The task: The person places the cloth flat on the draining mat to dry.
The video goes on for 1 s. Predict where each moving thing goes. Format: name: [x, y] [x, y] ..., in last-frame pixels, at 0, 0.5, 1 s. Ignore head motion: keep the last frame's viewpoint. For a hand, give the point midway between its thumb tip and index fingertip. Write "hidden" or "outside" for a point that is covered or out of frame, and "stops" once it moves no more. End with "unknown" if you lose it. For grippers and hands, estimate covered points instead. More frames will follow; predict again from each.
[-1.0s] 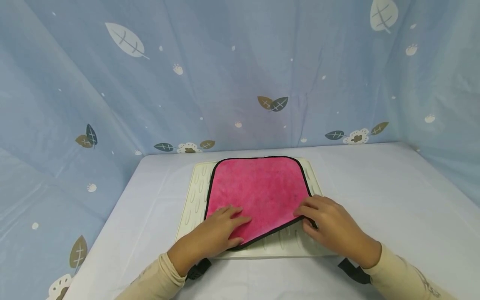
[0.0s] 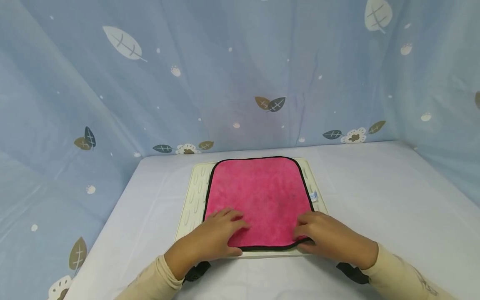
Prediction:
left hand: [245, 244] [234, 249] [233, 252]

